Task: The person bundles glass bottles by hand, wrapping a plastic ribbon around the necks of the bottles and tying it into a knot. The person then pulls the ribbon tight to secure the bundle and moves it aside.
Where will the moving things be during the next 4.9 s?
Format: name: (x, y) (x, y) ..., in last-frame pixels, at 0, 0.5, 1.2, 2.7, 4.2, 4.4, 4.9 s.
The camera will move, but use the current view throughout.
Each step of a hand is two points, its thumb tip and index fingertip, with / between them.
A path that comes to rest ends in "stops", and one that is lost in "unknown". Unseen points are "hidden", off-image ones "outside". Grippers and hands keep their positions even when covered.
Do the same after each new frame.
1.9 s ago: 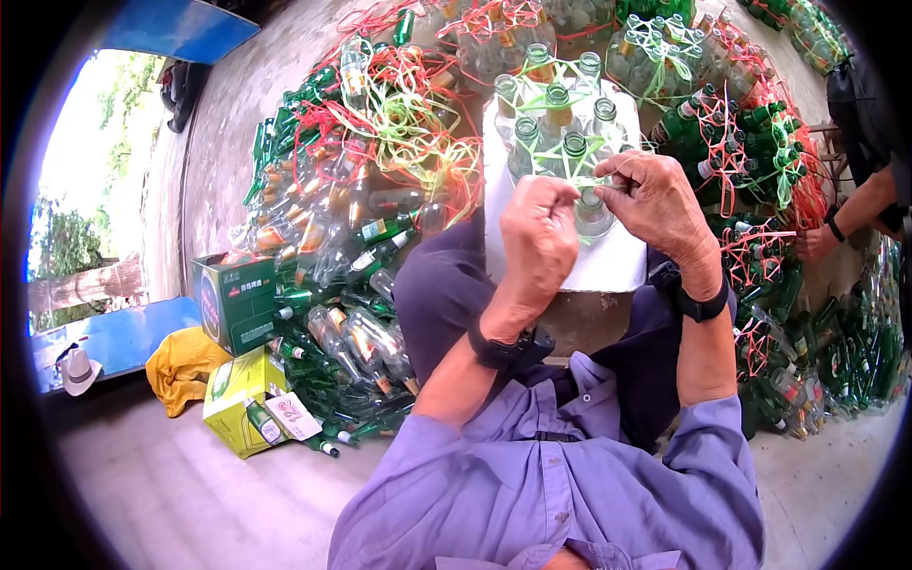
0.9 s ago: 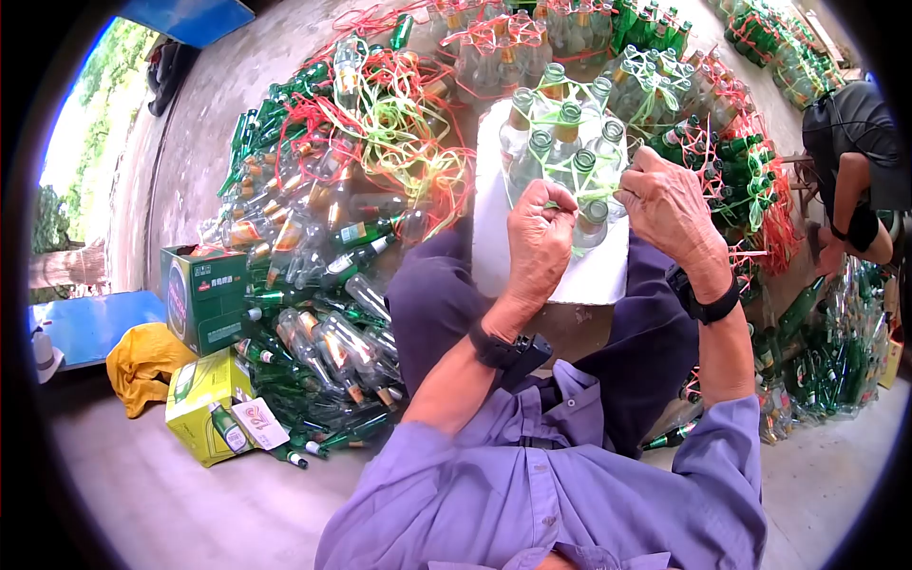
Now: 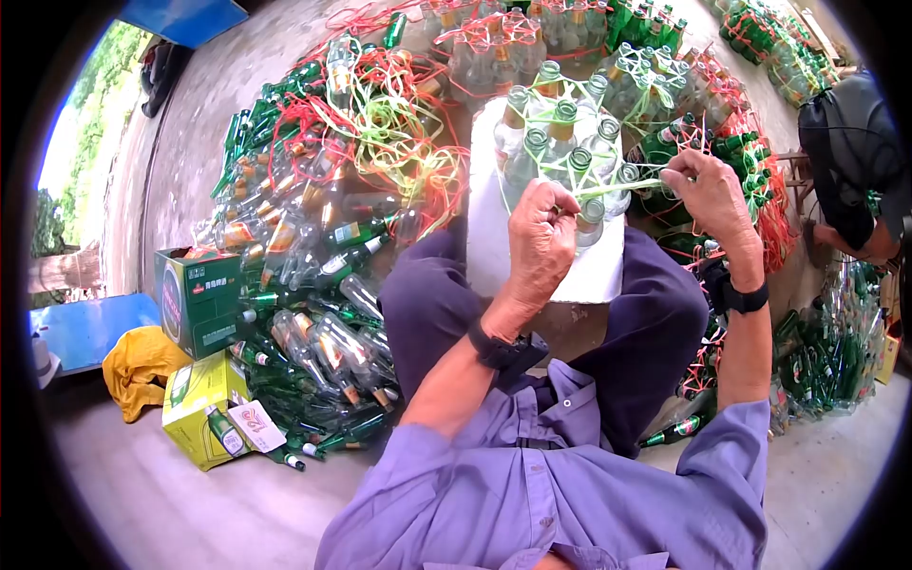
left hand: (566, 211)/(573, 208) (570, 206)/(574, 205) (572, 214)/(583, 213) (563, 170)/(559, 169) (565, 175)/(560, 163) (567, 180)/(564, 164) (570, 192)/(568, 171)
right hand: (665, 165)/(679, 170) (619, 188)/(611, 169) (619, 198)/(623, 200) (584, 180)/(595, 193) (606, 183)/(608, 179) (604, 179)/(606, 173) (637, 153)/(643, 142)

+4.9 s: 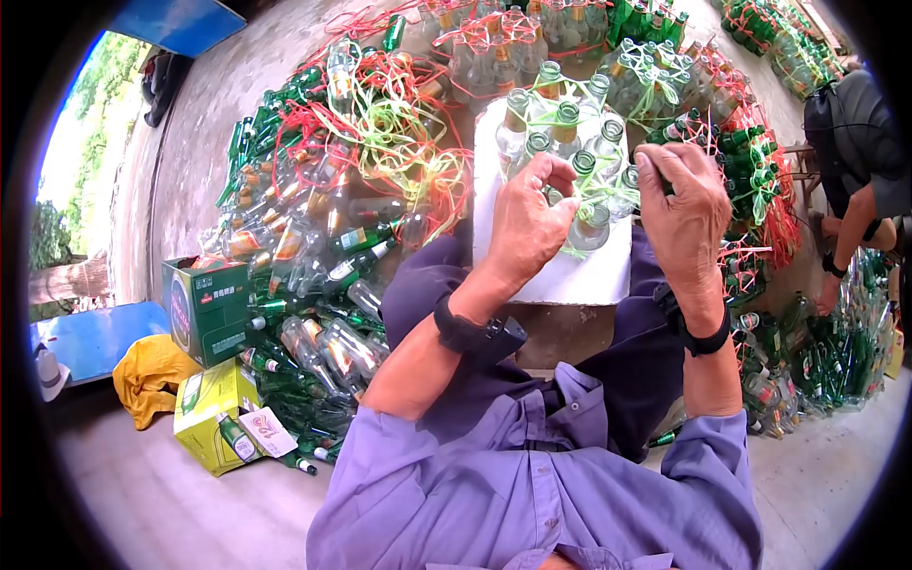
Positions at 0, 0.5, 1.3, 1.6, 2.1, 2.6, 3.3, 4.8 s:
light green plastic ribbon: (587, 185) (578, 177) (576, 185) (575, 187) (569, 192) (568, 189) (579, 161) (567, 186)
left hand: (574, 198)/(572, 176) (557, 202)/(559, 172) (575, 196)/(568, 190) (573, 201)/(569, 184) (516, 153)/(493, 113) (529, 183)/(520, 145) (552, 213)/(563, 174) (494, 182)/(491, 181)
right hand: (641, 157)/(648, 145) (575, 192)/(595, 206) (588, 222)/(586, 212) (586, 230)/(582, 217) (605, 207)/(600, 199) (578, 220)/(597, 199) (574, 210)/(588, 220) (638, 220)/(627, 227)

